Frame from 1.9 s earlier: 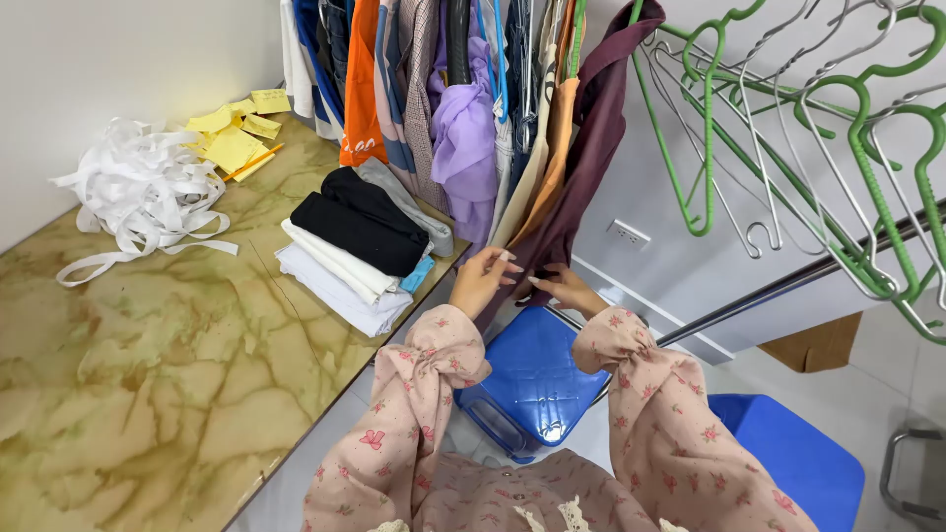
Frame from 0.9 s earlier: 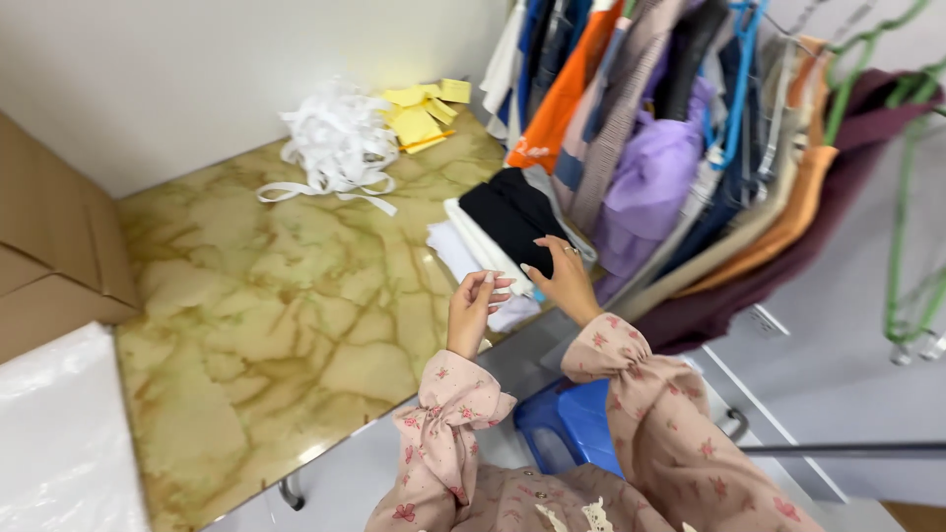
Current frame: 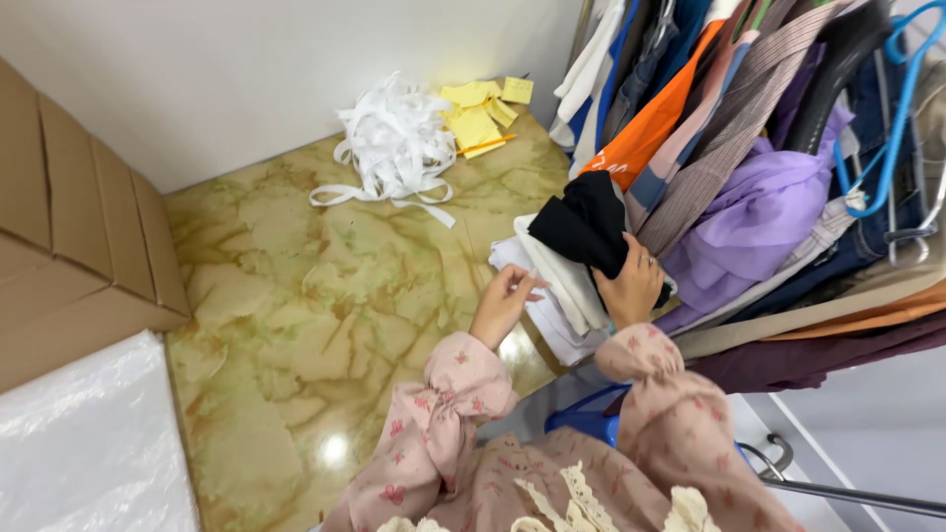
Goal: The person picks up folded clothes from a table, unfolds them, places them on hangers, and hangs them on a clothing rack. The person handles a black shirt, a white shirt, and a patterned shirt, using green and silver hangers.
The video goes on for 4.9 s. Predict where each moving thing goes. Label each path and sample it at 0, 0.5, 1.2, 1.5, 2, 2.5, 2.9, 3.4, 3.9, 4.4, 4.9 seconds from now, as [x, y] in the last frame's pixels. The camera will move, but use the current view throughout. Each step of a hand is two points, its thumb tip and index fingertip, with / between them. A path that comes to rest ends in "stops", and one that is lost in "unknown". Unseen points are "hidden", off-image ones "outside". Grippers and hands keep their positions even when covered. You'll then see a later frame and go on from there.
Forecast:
black printed T-shirt: [587, 225] [637, 253] [741, 392] [733, 403] [748, 408] [700, 422] [745, 406] [740, 394] [687, 369] [714, 367] [672, 365]
left hand: [537, 273]/[538, 280] [629, 287]/[610, 254] [603, 310]/[607, 301] [569, 334]/[493, 312] [703, 420]/[695, 419] [708, 403]/[684, 408] [750, 433]/[742, 429] [721, 409]/[670, 371] [658, 378]/[648, 365] [689, 395]/[661, 364] [627, 354]/[619, 340]
right hand: [597, 270]/[628, 233] [656, 274]/[662, 257] [879, 420]/[880, 395] [906, 427]/[851, 392] [814, 366]/[759, 353] [734, 381]/[720, 355] [733, 385]/[700, 364] [736, 376]/[705, 363] [710, 363]/[677, 370] [703, 370]/[696, 403] [739, 366]/[739, 340]

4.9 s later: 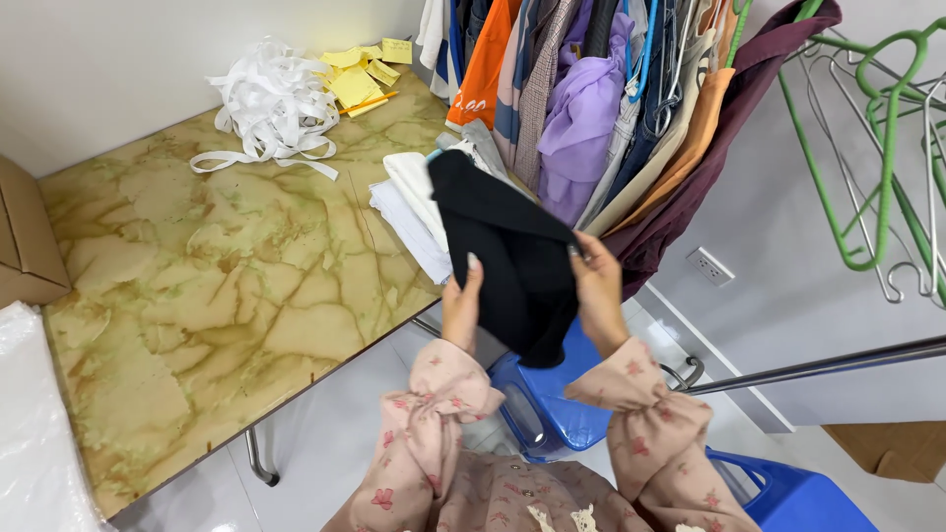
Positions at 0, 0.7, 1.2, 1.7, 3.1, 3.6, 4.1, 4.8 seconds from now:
black printed T-shirt: [510, 259] [523, 282] [538, 293] [544, 300] [563, 308] [536, 314] [536, 346] [576, 322]
left hand: [470, 254]/[474, 250] [487, 265]/[482, 265] [524, 285]/[479, 267] [483, 279]/[490, 276] [500, 290]/[492, 288] [487, 265]/[495, 262] [512, 281]/[499, 267] [537, 314]/[522, 289]
right hand: [568, 253]/[566, 230] [546, 277]/[549, 270] [554, 270]/[551, 273] [589, 266]/[581, 265] [626, 258]/[606, 257] [602, 278]/[654, 276] [553, 295]/[559, 281] [556, 303]/[572, 297]

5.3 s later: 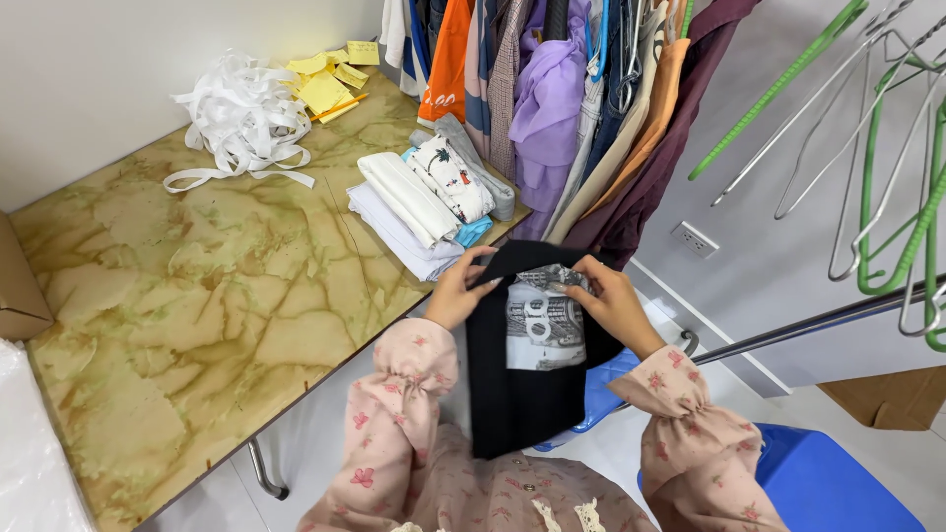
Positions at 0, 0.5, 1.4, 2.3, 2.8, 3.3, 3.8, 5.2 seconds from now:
black printed T-shirt: [535, 337] [535, 295] [542, 309] [517, 350] [530, 339] [535, 332] [556, 346] [571, 350]
left hand: [497, 282]/[494, 248] [449, 246]/[460, 251] [547, 319]/[528, 272] [508, 274]/[523, 257] [517, 305]/[516, 284] [521, 267]/[525, 281] [522, 288]/[526, 270] [520, 287]/[519, 284]
right hand: [565, 289]/[573, 280] [581, 298]/[589, 293] [553, 260]/[562, 277] [542, 291]/[539, 255] [559, 264]/[573, 289] [557, 305]/[547, 269] [562, 282]/[574, 283] [600, 278]/[588, 268]

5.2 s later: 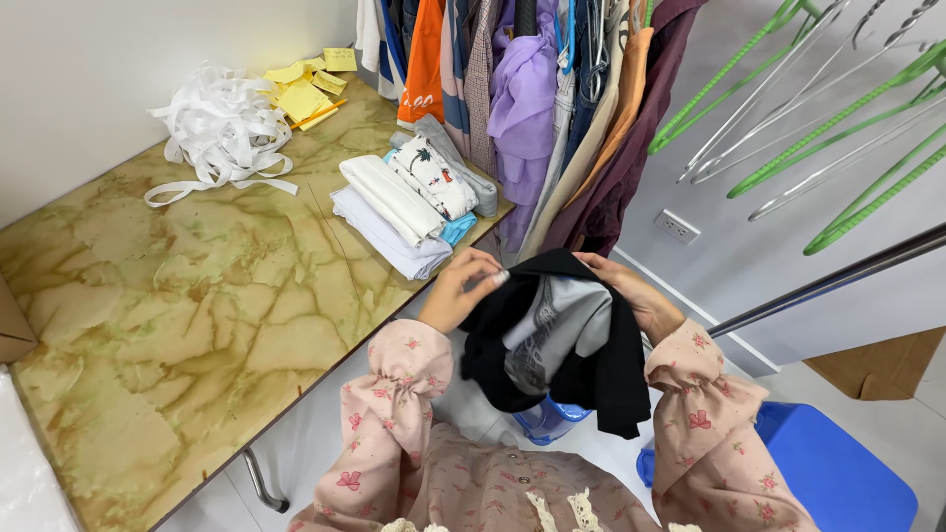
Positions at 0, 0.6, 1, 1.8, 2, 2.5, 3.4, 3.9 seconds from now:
black printed T-shirt: [556, 337] [525, 333] [507, 324] [548, 309] [539, 283] [529, 250] [503, 264] [490, 317]
green plastic hanger: [727, 77] [727, 77] [727, 77] [727, 77] [727, 77] [754, 39] [676, 66] [642, 185]
left hand: [502, 277]/[500, 275] [528, 259]/[536, 259] [490, 232]/[498, 233] [459, 174]/[464, 182] [473, 166]/[481, 176] [484, 122]/[491, 139] [480, 165]/[466, 186] [513, 231]/[501, 250]
right hand: [580, 265]/[568, 258] [519, 299]/[513, 250] [546, 307]/[540, 279] [626, 251]/[641, 209] [611, 197]/[635, 157] [653, 121]/[729, 104] [629, 198]/[632, 219] [644, 213]/[632, 215]

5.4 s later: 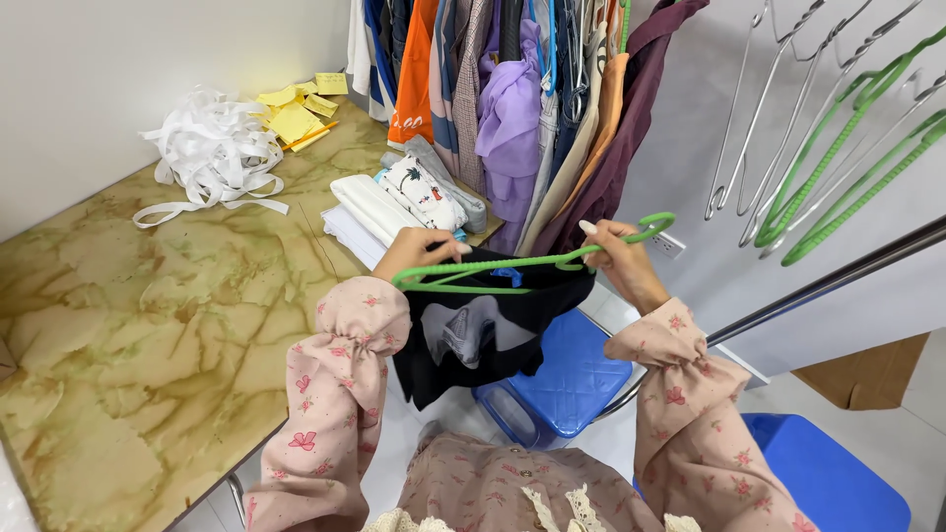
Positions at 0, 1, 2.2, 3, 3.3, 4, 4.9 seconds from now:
black printed T-shirt: [480, 322] [517, 307] [554, 322] [537, 312] [580, 326] [665, 360] [655, 160]
green plastic hanger: [532, 269] [571, 233] [583, 245] [545, 222] [622, 248] [677, 244] [734, 39]
left hand: [464, 248]/[459, 260] [464, 237]/[463, 221] [490, 263]/[482, 254] [468, 218]/[463, 215] [537, 227]/[534, 220] [632, 204]/[638, 176] [622, 166]/[636, 160]
right hand: [587, 226]/[587, 245] [617, 214]/[620, 241] [591, 196]/[604, 227] [707, 317]/[699, 284] [705, 310]/[704, 309] [740, 284]/[753, 298] [701, 118]/[711, 116]

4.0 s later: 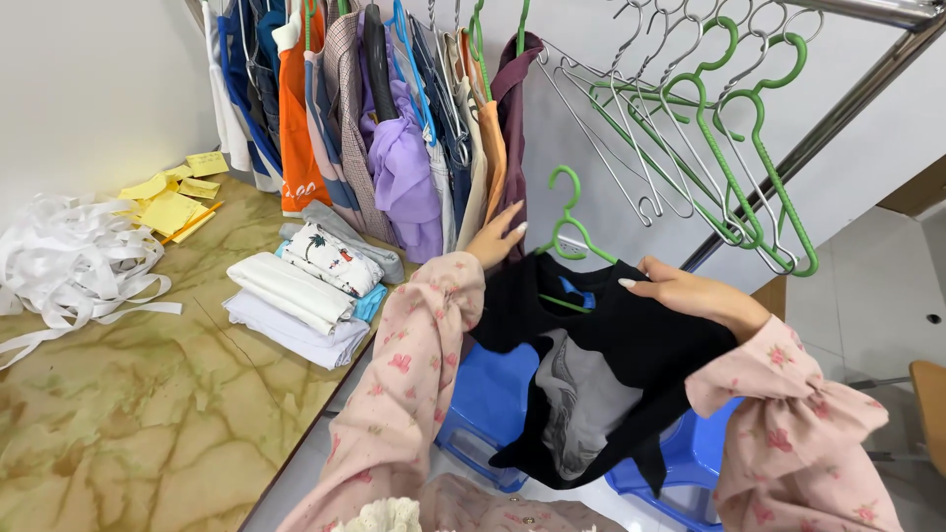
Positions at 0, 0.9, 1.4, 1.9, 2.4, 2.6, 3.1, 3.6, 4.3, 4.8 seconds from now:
black printed T-shirt: [591, 362] [536, 185] [527, 198] [496, 281] stops
green plastic hanger: [571, 259] [568, 77] [543, 77] [537, 67] [537, 67] [537, 67] hidden hidden hidden hidden
cream-white folded shirt: [290, 291] [290, 291] [290, 291] [290, 291] [290, 291] [290, 291] [290, 291] [287, 283] [124, 326] [160, 332]
left hand: [527, 227]/[526, 200] [510, 195]/[520, 187] [509, 190]/[524, 183] [471, 204]/[491, 186] [297, 284]/[298, 267] [226, 328]/[231, 314] [183, 375]/[186, 392] [125, 373]/[152, 383] [155, 355]/[142, 351] [180, 379]/[148, 374]
right hand: [629, 280]/[643, 289] [562, 143]/[569, 141] [539, 136]/[548, 133] [567, 149]/[575, 147] [487, 208]/[492, 203] [434, 235]/[436, 238] [328, 304]/[339, 312] [326, 302]/[331, 272] [186, 354]/[200, 316] [229, 345]/[230, 315]

